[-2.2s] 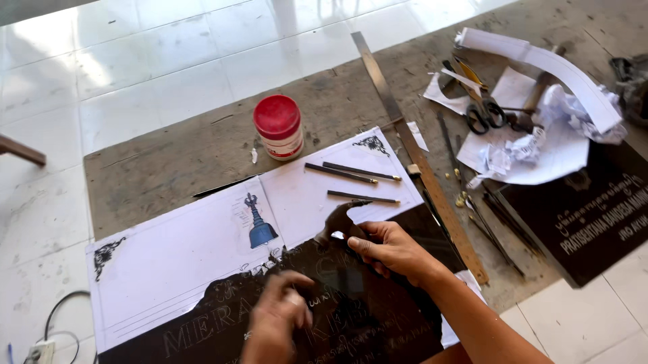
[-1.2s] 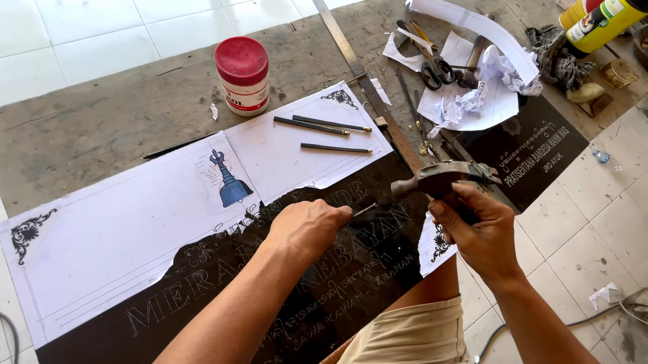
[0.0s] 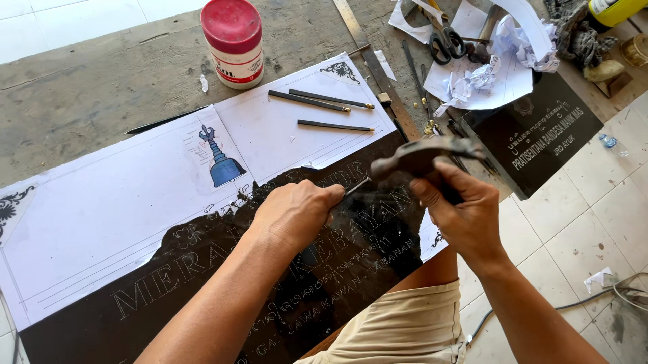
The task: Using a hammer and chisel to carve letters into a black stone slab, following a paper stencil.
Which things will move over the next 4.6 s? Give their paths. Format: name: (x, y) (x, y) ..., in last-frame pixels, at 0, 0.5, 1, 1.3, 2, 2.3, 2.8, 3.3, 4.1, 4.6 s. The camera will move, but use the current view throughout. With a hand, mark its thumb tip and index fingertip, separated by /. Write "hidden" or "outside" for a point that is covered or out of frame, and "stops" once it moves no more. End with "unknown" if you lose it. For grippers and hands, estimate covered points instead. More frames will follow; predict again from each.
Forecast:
claw hammer with dark handle: (435, 174) (423, 146) (389, 132) (368, 124) (330, 145) (379, 157) (507, 182) (339, 204) (229, 240) (239, 244)
thin metal chisel: (350, 191) (342, 183) (328, 181) (318, 177) (260, 216) (306, 183) (320, 190) (273, 226) hidden hidden
left hand: (328, 215)/(336, 202) (324, 215)/(327, 202) (321, 211)/(318, 201) (316, 208)/(310, 201) (292, 218)/(276, 216) (313, 196)/(319, 188) (321, 186)/(323, 177) (310, 229)/(287, 227) (295, 238)/(287, 237) (292, 243)/(295, 252)
right hand: (416, 178)/(420, 177) (404, 154)/(407, 152) (375, 151)/(378, 141) (356, 144)/(360, 133) (324, 167)/(311, 142) (363, 189)/(362, 164) (494, 188)/(489, 185) (326, 243)/(322, 218) (236, 264)/(214, 224) (245, 249)/(248, 233)

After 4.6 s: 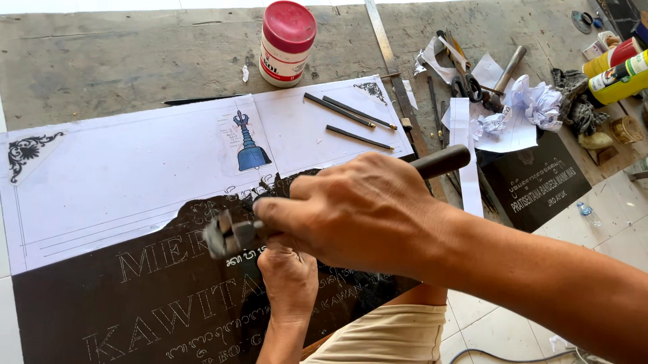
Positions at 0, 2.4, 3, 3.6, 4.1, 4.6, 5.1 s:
claw hammer with dark handle: (273, 220) (253, 162) (304, 135) (326, 109) (406, 149) (470, 177) (448, 171)
thin metal chisel: hidden hidden (290, 204) (303, 182) (299, 173) (376, 191) (370, 193)
right hand: (279, 226)/(282, 212) (271, 168)/(288, 166) (298, 143)/(304, 141) (320, 125)/(315, 115) (396, 167)/(391, 153) (455, 186)/(451, 186) (434, 187)/(442, 165)

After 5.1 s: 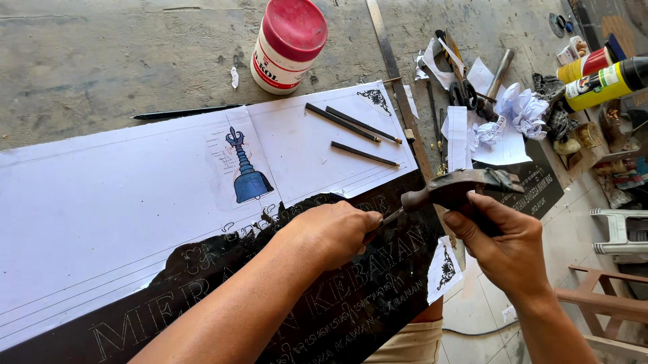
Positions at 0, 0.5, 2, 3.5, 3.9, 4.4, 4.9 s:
claw hammer with dark handle: (468, 204) (453, 186) (333, 219) (385, 258) (318, 279) (320, 258) (334, 203)
thin metal chisel: (383, 223) (364, 223) (308, 240) (291, 280) (293, 270) (296, 258) (299, 244)
left hand: (355, 245)/(367, 240) (356, 246)/(350, 236) (332, 250)/(321, 253) (304, 267)/(284, 249) (300, 274)/(274, 268) (297, 274)/(296, 281) (322, 241)/(307, 253)
right hand: (453, 220)/(459, 195) (437, 200)/(437, 191) (324, 243)/(321, 207) (390, 283)/(376, 252) (322, 295)/(336, 262) (330, 254)/(354, 249) (336, 226)/(353, 207)

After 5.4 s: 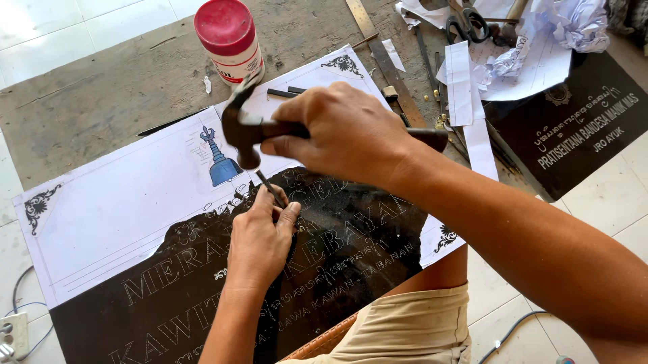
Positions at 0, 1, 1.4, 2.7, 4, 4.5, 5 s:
claw hammer with dark handle: (278, 129) (229, 232) (217, 225) (348, 119) (239, 222) (216, 260) (227, 216)
thin metal chisel: (271, 190) (267, 236) (273, 232) (320, 178) (269, 242) stops
left hand: (296, 203)/(287, 208) (288, 229)/(282, 224) (296, 226)/(283, 227) (318, 210)/(316, 205) (287, 235)/(283, 236) (284, 247)/(273, 257) (286, 234)/(268, 235)
right hand: (267, 149)/(276, 141) (226, 254)/(229, 221) (219, 239)/(242, 221) (341, 139)/(344, 127) (240, 245)/(246, 217) (251, 229)/(259, 245) (246, 216)/(263, 209)

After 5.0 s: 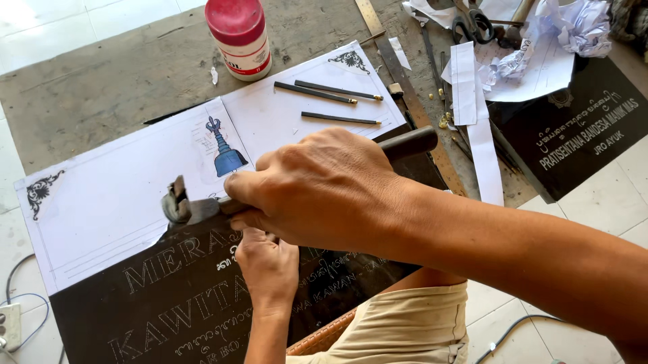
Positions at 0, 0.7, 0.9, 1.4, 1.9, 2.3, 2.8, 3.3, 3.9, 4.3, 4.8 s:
claw hammer with dark handle: (231, 202) (256, 148) (270, 132) (369, 165) (375, 160) (343, 173) (254, 262) (239, 280) (215, 239) (213, 183) (238, 148)
thin metal chisel: (271, 237) (269, 203) (273, 192) (394, 283) (205, 222) (261, 233) hidden hidden hidden (259, 209) (264, 196)
left hand: (286, 227)/(268, 228) (298, 207)/(284, 209) (298, 204)/(287, 206) (386, 290)/(383, 259) (236, 222)/(233, 222) (286, 223)/(274, 226) (279, 235)/(273, 235) (301, 251)/(299, 260) (282, 234)/(274, 246) (287, 214)/(278, 216) (287, 206)/(276, 209)
right hand: (249, 203)/(266, 196) (250, 167)/(276, 158) (264, 149)/(277, 143) (359, 171)/(353, 169) (364, 169)/(357, 169) (332, 193)/(331, 188) (249, 274)/(259, 246) (267, 252)/(270, 257) (242, 218)/(261, 226) (208, 202)/(237, 182) (226, 164)/(246, 148)

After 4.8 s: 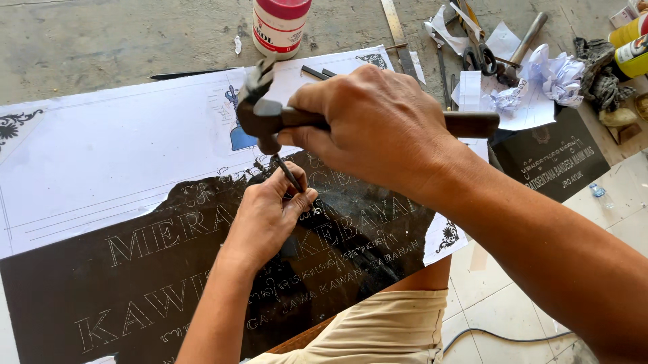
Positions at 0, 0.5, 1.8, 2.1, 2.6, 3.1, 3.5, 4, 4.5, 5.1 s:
claw hammer with dark handle: (299, 119) (300, 135) (357, 89) (386, 107) (438, 134) (435, 147) (396, 109) (359, 99) (417, 117) (449, 165)
thin metal chisel: (291, 178) (274, 198) (310, 162) (330, 169) (358, 167) (321, 158) (313, 160) (319, 164) (350, 169) (303, 160)
left hand: (312, 192)/(302, 193) (301, 194)/(290, 205) (322, 185)/(308, 181) (332, 192)/(318, 184) (327, 193)/(330, 193) (328, 190)/(324, 178) (323, 187)/(320, 184) (325, 191)/(318, 187) (330, 197)/(333, 196) (279, 173)/(290, 159)
right hand: (286, 133)/(303, 121) (293, 153)/(307, 137) (342, 106)/(372, 116) (372, 124)/(377, 127) (417, 151)/(421, 153) (418, 153)/(420, 152) (378, 128)/(382, 122) (346, 115)/(347, 105) (404, 135)/(412, 144) (436, 164)/(429, 163)

